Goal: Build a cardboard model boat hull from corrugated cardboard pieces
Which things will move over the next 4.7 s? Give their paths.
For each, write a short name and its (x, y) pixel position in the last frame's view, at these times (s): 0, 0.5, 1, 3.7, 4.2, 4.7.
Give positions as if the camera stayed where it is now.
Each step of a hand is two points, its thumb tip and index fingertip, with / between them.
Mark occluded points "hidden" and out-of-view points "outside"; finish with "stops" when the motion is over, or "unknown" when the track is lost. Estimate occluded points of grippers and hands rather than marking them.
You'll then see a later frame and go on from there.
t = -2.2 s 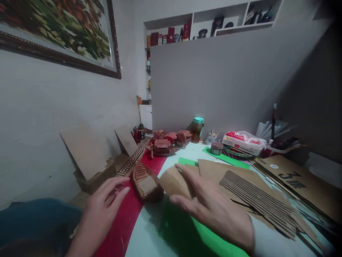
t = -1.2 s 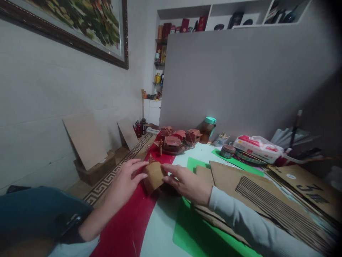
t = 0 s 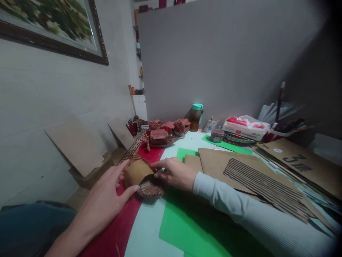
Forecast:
curved cardboard canopy piece: (138, 172) (144, 165) (143, 168) (136, 175) (136, 175) (134, 178)
left hand: (137, 183)/(130, 162) (145, 171)/(139, 153) (142, 179)/(138, 161) unknown
right hand: (157, 176)/(149, 170) (156, 175)/(158, 173) (157, 178)/(156, 177) unknown

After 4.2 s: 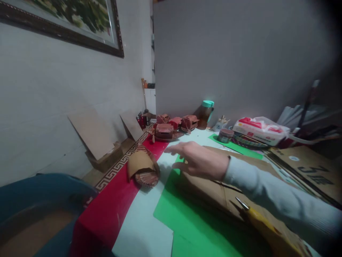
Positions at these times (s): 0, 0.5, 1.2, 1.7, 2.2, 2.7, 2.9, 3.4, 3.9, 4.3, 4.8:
curved cardboard canopy piece: (141, 162) (138, 165) (190, 152) (197, 157) (145, 155) (142, 171) (140, 176) (141, 177) (140, 179) (142, 178) (143, 177)
corrugated cardboard boat hull: (145, 173) (145, 173) (147, 169) (141, 182) (139, 191) stops
right hand: (176, 165)/(166, 154) (145, 175)/(134, 150) (193, 159)/(182, 133) (202, 155)/(188, 142) (132, 164)/(147, 157) (148, 171)/(153, 164) (147, 177)/(151, 167) (149, 180)/(146, 164) (149, 182)/(143, 166) (152, 181)/(147, 166) (151, 182)/(148, 166)

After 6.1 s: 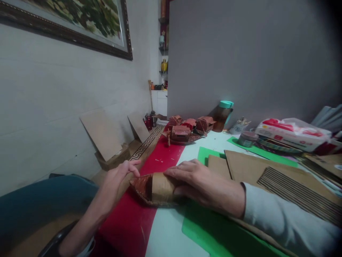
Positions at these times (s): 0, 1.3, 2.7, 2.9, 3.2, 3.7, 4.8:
curved cardboard canopy piece: (165, 188) (168, 193) hidden (168, 189) stops
corrugated cardboard boat hull: (158, 196) (150, 203) hidden (171, 201) (173, 203) (176, 205) (173, 203)
left hand: (127, 160)/(138, 177) (132, 188)/(136, 195) unknown
right hand: (176, 188)/(164, 177) (185, 187)/(155, 180) (219, 184)/(196, 175) (258, 198)/(232, 191) (337, 222)/(285, 201) outside/(335, 207) outside

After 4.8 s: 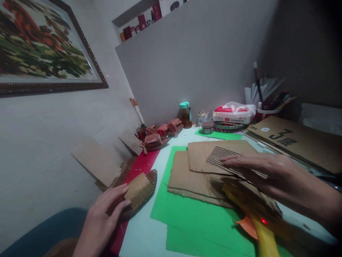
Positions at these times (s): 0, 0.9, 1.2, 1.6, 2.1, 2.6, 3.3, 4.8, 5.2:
curved cardboard canopy piece: (138, 191) (138, 191) (139, 190) (140, 189) (139, 189) (134, 191) (135, 191) (131, 190) (136, 190)
corrugated cardboard boat hull: (140, 198) (141, 197) (142, 197) (144, 195) (143, 196) (130, 200) (131, 200) (136, 201) (136, 201)
left hand: (128, 200)/(127, 190) (130, 194)/(130, 186) (132, 195)/(136, 182) (131, 197)/(140, 183) (132, 196)/(141, 182) (95, 192)/(103, 179) (102, 201)/(104, 203) (125, 191)/(131, 175) (128, 192)/(134, 180)
right hand: (239, 169)/(223, 165) (246, 164)/(227, 162) (245, 166)/(225, 165) (242, 171)/(224, 168) (158, 179)/(147, 172) (142, 192)/(133, 182) (142, 193)/(135, 185) (134, 191)/(133, 183) (139, 186)/(140, 182)

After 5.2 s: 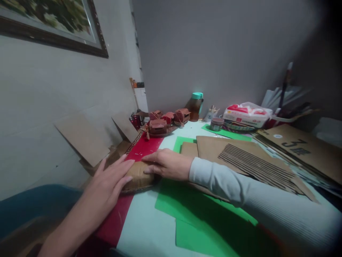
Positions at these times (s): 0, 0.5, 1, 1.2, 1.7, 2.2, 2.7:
corrugated cardboard boat hull: (139, 188) (139, 188) (139, 188) (139, 188) (139, 188) (139, 188) (128, 183)
left hand: (131, 177)/(137, 164) (138, 171)/(141, 163) (138, 165)/(141, 164) (140, 164)/(143, 165) (137, 167)/(143, 161) (131, 166)/(140, 159) (74, 187)/(88, 179)
right hand: (145, 171)/(143, 167) (144, 172)/(144, 165) (145, 173)/(147, 167) (146, 172)/(146, 167) (152, 166)/(150, 165) (144, 178)/(138, 163) (146, 178)/(137, 162)

